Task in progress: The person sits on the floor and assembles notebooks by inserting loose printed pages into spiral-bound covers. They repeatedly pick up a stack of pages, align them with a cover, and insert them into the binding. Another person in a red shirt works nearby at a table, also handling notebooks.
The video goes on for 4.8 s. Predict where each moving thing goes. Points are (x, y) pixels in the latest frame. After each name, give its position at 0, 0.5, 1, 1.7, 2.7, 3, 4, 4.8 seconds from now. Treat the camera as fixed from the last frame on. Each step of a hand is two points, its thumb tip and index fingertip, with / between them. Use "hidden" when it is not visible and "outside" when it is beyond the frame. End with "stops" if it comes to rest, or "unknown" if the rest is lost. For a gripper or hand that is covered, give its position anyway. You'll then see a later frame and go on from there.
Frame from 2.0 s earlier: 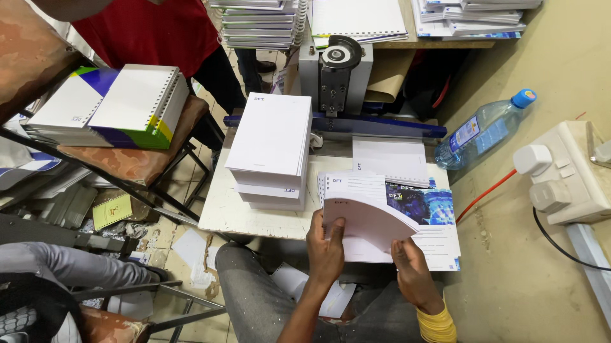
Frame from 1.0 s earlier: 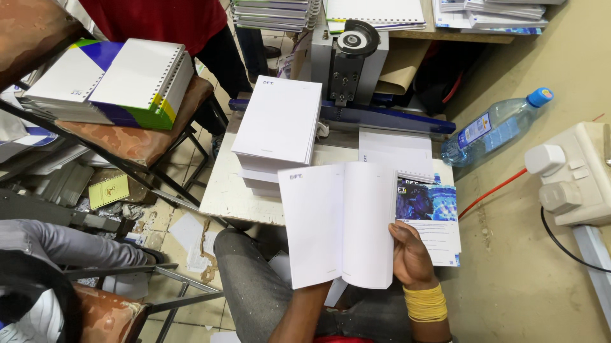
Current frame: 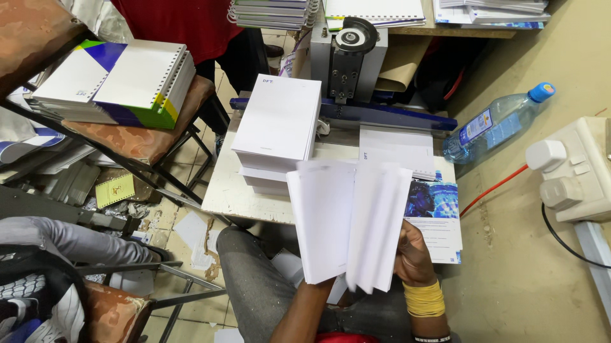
bundle of white punched pages: (349, 225) (351, 225) (351, 227) (378, 224) (361, 219) (358, 222) (383, 199) (377, 210)
blue and white printed cover sheet: (432, 217) (432, 217) (432, 217) (432, 217) (428, 215) (422, 205) (385, 185) (381, 196)
left hand: (313, 227)/(335, 205) (332, 221)/(356, 212) (334, 225)/(359, 218) (351, 203)/(351, 213) (339, 221)/(341, 227) (340, 221)/(342, 221) (357, 198)/(352, 191) (364, 215)/(358, 199)
right hand: (402, 239)/(386, 222) (404, 236)/(382, 225) (389, 246)/(378, 234) (424, 243)/(391, 226) (434, 260)/(428, 254) (433, 245)/(430, 236) (404, 212)/(411, 213) (389, 220)/(394, 231)

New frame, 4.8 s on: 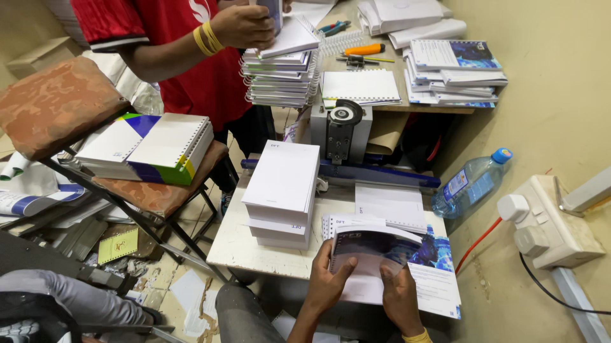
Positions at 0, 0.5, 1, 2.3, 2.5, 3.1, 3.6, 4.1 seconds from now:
blue and white printed cover sheet: (374, 246) (374, 241) (365, 237) (472, 50) stops
bundle of white punched pages: hidden hidden hidden (357, 250) (357, 250) (360, 260) stops
white sheet with printed form lines: (357, 220) (357, 220) (357, 220) (357, 220) (357, 220) (354, 268) (358, 269) (374, 268)
left hand: (357, 260)/(352, 247) (361, 252)/(357, 261) (351, 255)/(350, 255) (345, 262)/(347, 268) (364, 265)/(357, 245) (354, 276)/(366, 260) (364, 279)/(359, 259) (376, 290)/(370, 278)
right hand: (384, 271)/(389, 283) (385, 267)/(386, 259) (380, 271)/(380, 260) (504, 46)/(494, 69) (416, 228)/(413, 214) (377, 282)/(389, 262) (385, 276)/(399, 260) (546, 323)/(441, 236)

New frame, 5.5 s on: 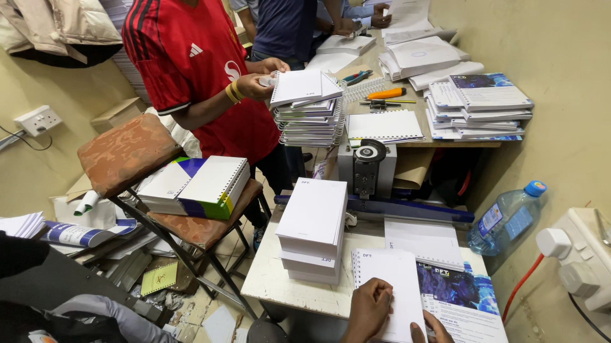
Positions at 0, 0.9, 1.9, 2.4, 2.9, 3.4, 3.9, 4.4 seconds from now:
bundle of white punched pages: (390, 293) (384, 291) (385, 288) (383, 290) (380, 289) (380, 290) (387, 290) (403, 284)
white sheet with printed form lines: hidden hidden hidden hidden hidden (455, 294) outside hidden
left hand: (388, 295)/(393, 299) (376, 287)/(377, 296) (366, 284)/(366, 295) (358, 283)/(363, 291) (364, 285)/(366, 296) (364, 285)/(364, 299) (367, 284)/(376, 290) (382, 277)/(384, 274)
right hand: (411, 326)/(416, 317) outside/(381, 320) (432, 330)/(425, 310) (435, 321)/(424, 308) (413, 306)/(413, 291) (439, 295)/(425, 297) (409, 287)/(408, 289) (423, 294)/(419, 281)

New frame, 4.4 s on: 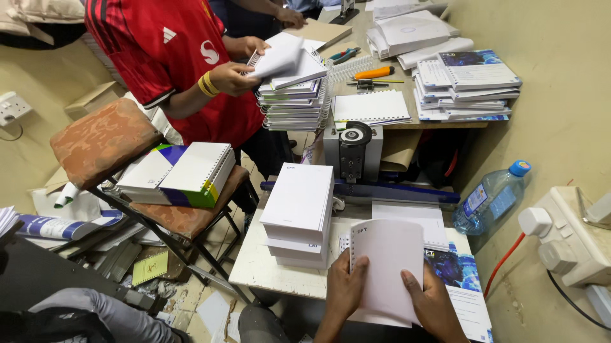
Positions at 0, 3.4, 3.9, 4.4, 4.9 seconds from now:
bundle of white punched pages: (387, 269) (344, 285) stops
right hand: (407, 278)/(404, 264) (390, 307)/(374, 305) (395, 311)/(377, 290) (397, 299)/(378, 291) (392, 296)/(371, 289)

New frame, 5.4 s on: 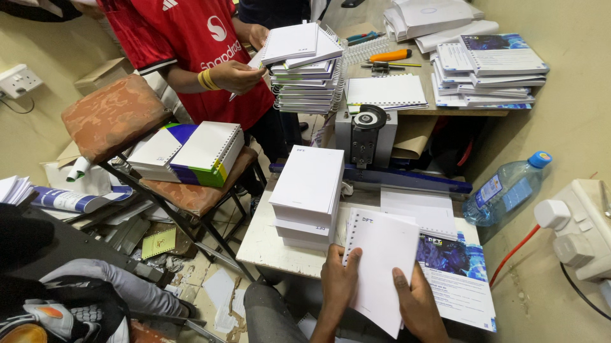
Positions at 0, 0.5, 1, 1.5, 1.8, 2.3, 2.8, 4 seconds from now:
bundle of white punched pages: (380, 269) (386, 255) (385, 257) (372, 272) (373, 271) (372, 271) (364, 289) (379, 268)
blue and white printed cover sheet: (453, 280) (453, 280) (453, 280) (453, 280) (452, 279) (452, 274) (387, 267) (380, 266)
left hand: (359, 253)/(348, 261) (366, 256)/(367, 253) (364, 262)/(358, 275) (356, 276)/(350, 284) (357, 277)/(358, 277) (357, 276)/(358, 279) (356, 273)/(359, 278) (357, 262)/(357, 254)
right hand: (398, 274)/(395, 263) (401, 265)/(401, 259) (405, 279)/(406, 261) (432, 323)/(429, 292) (431, 317)/(432, 286) (452, 302)/(448, 292) (386, 300)/(382, 290) (405, 264)/(411, 247)

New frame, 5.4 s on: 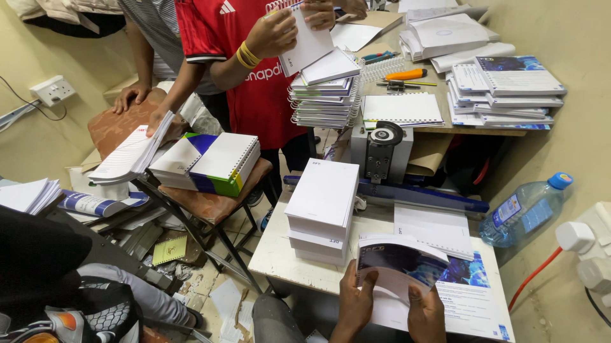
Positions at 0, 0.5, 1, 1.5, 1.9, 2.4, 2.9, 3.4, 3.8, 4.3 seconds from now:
bundle of white punched pages: (397, 284) (381, 275) (405, 277) (401, 287) (403, 307) (479, 80) (495, 55) hidden hidden hidden
blue and white printed cover sheet: (401, 265) (377, 257) (405, 272) (401, 282) (405, 301) (481, 76) (495, 52) (509, 72) stops
left hand: (377, 273)/(375, 268) (369, 273)/(366, 269) (395, 291)/(392, 283) (379, 285)/(381, 286) (388, 302)/(381, 311) (389, 278)/(393, 282) (386, 281)/(391, 288) (391, 278)/(392, 282) (379, 271)/(389, 265) (380, 279)/(388, 278)
right hand: (414, 289)/(418, 288) (408, 317)/(403, 287) (425, 316)/(426, 307) (426, 329)/(426, 310) (436, 321)/(421, 313) (497, 97)/(490, 101) (522, 69)/(513, 68) (426, 253)/(420, 235) (407, 337)/(403, 312) (400, 336)/(401, 308)

